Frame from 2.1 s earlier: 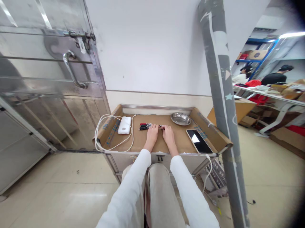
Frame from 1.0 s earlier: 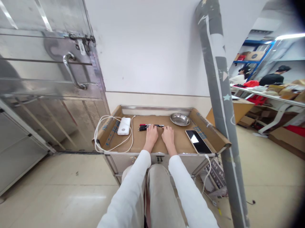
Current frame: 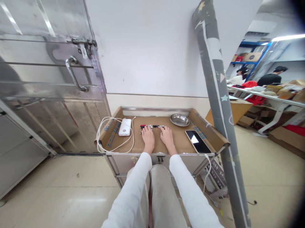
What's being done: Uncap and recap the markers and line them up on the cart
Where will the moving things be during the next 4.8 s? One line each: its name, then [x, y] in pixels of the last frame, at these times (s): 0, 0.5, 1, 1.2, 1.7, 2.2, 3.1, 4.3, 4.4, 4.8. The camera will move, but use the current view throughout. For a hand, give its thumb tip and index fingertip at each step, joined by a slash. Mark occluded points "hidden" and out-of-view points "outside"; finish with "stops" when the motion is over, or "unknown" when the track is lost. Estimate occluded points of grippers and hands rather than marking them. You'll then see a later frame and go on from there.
black-capped marker: [146, 130] [158, 128] stops
left hand: [149, 130]/[149, 129] [159, 129]/[159, 128] [157, 127]/[158, 124] [155, 126]/[157, 124] [154, 126]/[156, 124] [154, 126]/[156, 124] [155, 130]/[157, 128] [156, 131]/[156, 131] stops

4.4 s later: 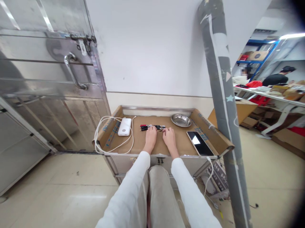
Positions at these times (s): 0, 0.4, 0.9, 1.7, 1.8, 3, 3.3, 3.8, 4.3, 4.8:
black-capped marker: [146, 129] [146, 129] [146, 130] [148, 129] [158, 129] [160, 128] [161, 129] [159, 128] [161, 130] [161, 130]
left hand: [156, 131]/[156, 130] [157, 131]/[156, 131] [150, 132]/[151, 127] [152, 129]/[151, 129] [158, 130]/[157, 130] [154, 126]/[154, 123] [156, 127]/[156, 124] [156, 128]/[157, 126] [158, 130]/[160, 129] [155, 130]/[158, 130]
right hand: [166, 132]/[163, 132] [166, 132]/[164, 131] [164, 133]/[161, 131] [163, 132]/[161, 123] [163, 131]/[161, 124] [164, 131]/[161, 128] [167, 130]/[164, 127] [163, 131]/[160, 127] [168, 133]/[167, 132] [168, 133]/[167, 131]

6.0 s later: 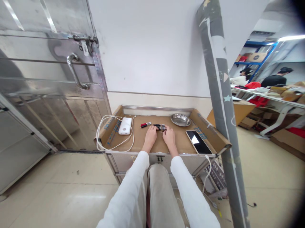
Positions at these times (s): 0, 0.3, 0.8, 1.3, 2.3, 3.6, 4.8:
black-capped marker: [146, 125] [146, 125] [146, 125] [146, 125] [146, 125] [147, 127] [160, 127]
left hand: [155, 130]/[158, 130] [157, 131]/[159, 130] [157, 131]/[160, 130] [157, 131]/[157, 131] [156, 130]/[157, 131] [147, 130]/[147, 129] [159, 128]/[160, 125]

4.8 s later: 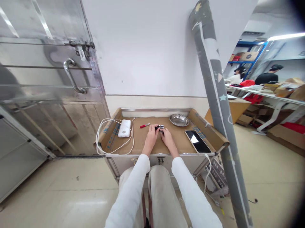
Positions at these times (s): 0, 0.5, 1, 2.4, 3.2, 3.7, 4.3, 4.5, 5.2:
left hand: [158, 129]/[158, 127] [153, 127]/[154, 125] [151, 127]/[152, 125] [151, 127]/[153, 126] [157, 130]/[158, 129] [156, 132]/[158, 133] [156, 133]/[159, 133] [155, 133]/[157, 133] [153, 132]/[156, 131]
right hand: [162, 133]/[159, 130] [162, 132]/[158, 131] [160, 132]/[157, 130] [160, 132]/[158, 131] [166, 129]/[165, 128] [161, 131]/[160, 130] [160, 134]/[158, 133] [161, 134]/[158, 131] [164, 133]/[159, 133]

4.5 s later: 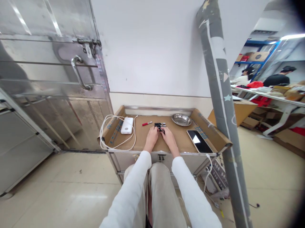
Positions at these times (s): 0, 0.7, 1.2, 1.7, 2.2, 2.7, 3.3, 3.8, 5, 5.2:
red-capped marker: [147, 124] [147, 124] [148, 124] [148, 125] [157, 125] [160, 127] [159, 126] [161, 132] stops
left hand: [157, 131]/[159, 132] [155, 130]/[158, 129] [150, 130]/[149, 123] [147, 127]/[147, 127] [155, 126]/[155, 126] [161, 128]/[161, 124] [153, 124]/[154, 121] [159, 131]/[160, 131] stops

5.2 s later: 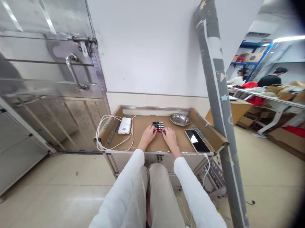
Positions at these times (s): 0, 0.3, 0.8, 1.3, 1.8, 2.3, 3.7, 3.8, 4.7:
red-capped marker: [159, 131] [158, 131] [158, 131] [159, 131] [159, 131] [158, 130] [159, 126] [159, 126] [145, 125]
left hand: [155, 130]/[156, 131] [148, 128]/[149, 127] [146, 125]/[148, 124] [152, 127]/[155, 127] [156, 133]/[156, 133] [155, 126]/[155, 126] [157, 128]/[157, 127] [157, 128]/[157, 128] [154, 129]/[155, 129]
right hand: [164, 131]/[163, 132] [168, 130]/[167, 130] [167, 129]/[166, 130] [165, 131]/[162, 132] [162, 133]/[161, 132] [163, 128]/[162, 128] [164, 127]/[162, 127] [163, 128]/[161, 125] [164, 130]/[161, 130]

